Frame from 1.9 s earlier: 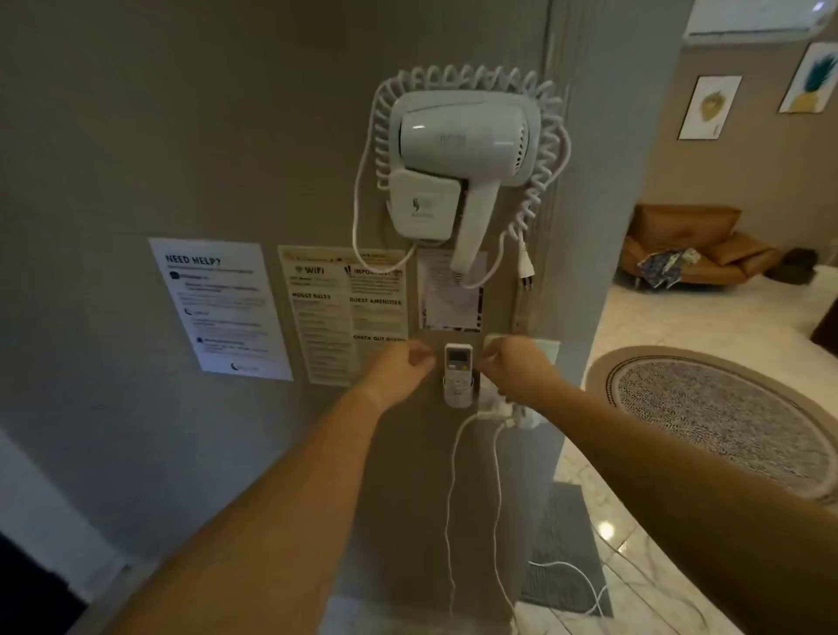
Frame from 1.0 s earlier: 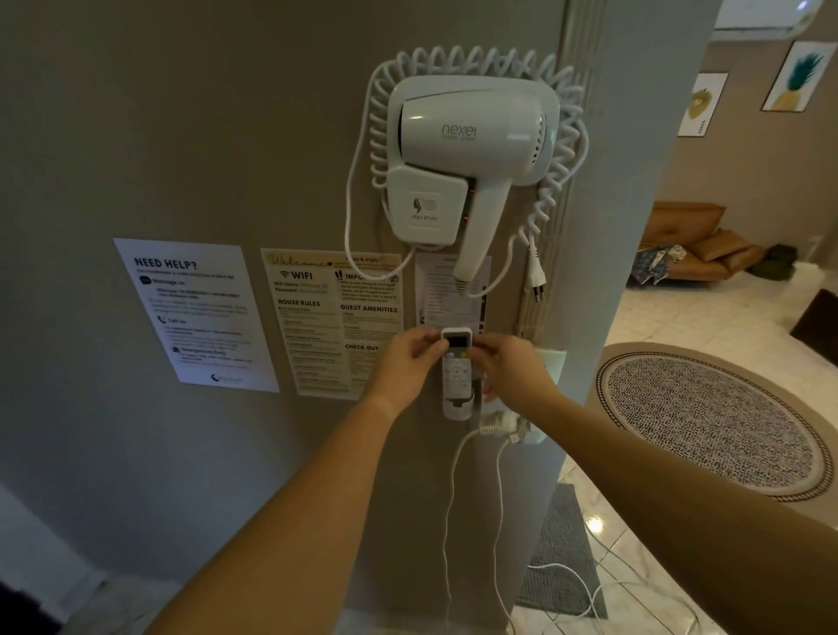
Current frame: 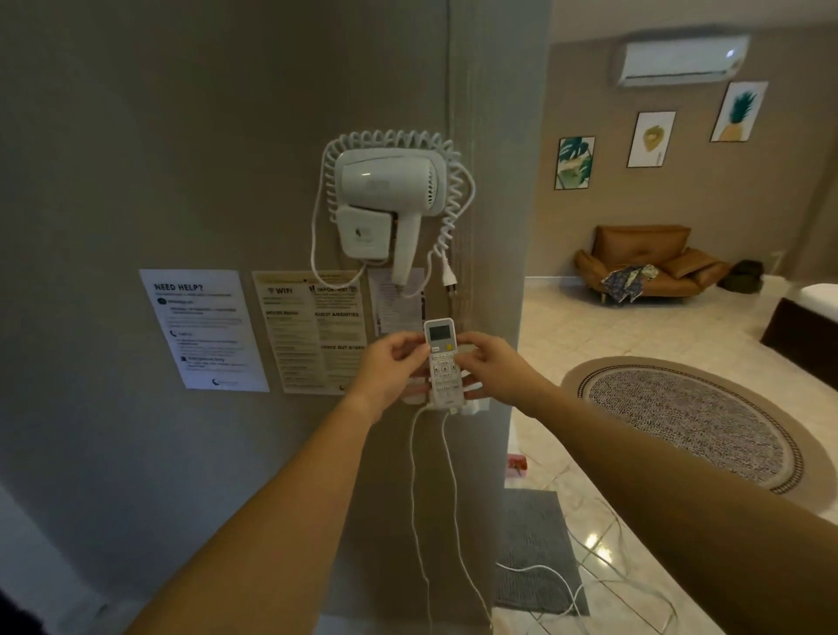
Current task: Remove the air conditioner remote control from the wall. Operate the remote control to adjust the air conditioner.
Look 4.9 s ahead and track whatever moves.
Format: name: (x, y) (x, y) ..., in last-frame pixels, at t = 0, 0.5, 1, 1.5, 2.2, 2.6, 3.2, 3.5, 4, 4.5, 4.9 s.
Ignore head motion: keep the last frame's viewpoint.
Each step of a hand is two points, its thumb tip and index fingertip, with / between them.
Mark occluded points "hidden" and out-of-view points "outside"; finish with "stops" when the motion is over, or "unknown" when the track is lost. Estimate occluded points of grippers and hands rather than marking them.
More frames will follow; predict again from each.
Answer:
white air conditioner remote: (444, 364) (626, 351) outside outside outside outside outside outside outside outside outside
left hand: (427, 350)/(431, 343) (603, 333)/(598, 320) outside outside outside outside outside outside outside outside outside
right hand: (455, 356)/(449, 349) (648, 342)/(623, 325) outside outside outside outside outside outside outside outside outside

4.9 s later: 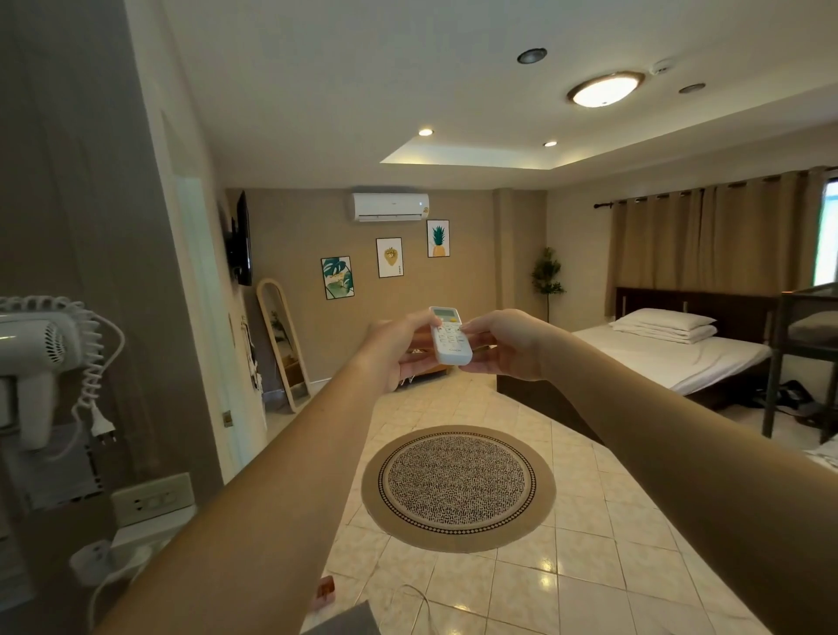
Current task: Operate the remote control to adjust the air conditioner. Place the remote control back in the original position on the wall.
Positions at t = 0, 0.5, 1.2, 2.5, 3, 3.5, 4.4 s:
white air conditioner remote: (449, 335) (455, 337) (461, 333) (398, 370) (224, 410) (86, 456) (56, 527)
left hand: (441, 326)/(441, 329) (448, 331)/(448, 324) (452, 326)/(451, 314) (388, 367)/(383, 350) (209, 406)/(211, 387) (69, 455)/(74, 433) (38, 529)/(44, 507)
right hand: (462, 334)/(453, 339) (466, 338)/(457, 331) (475, 331)/(464, 317) (416, 370)/(400, 354) (242, 404)/(233, 387) (99, 451)/(100, 433) (70, 520)/(73, 502)

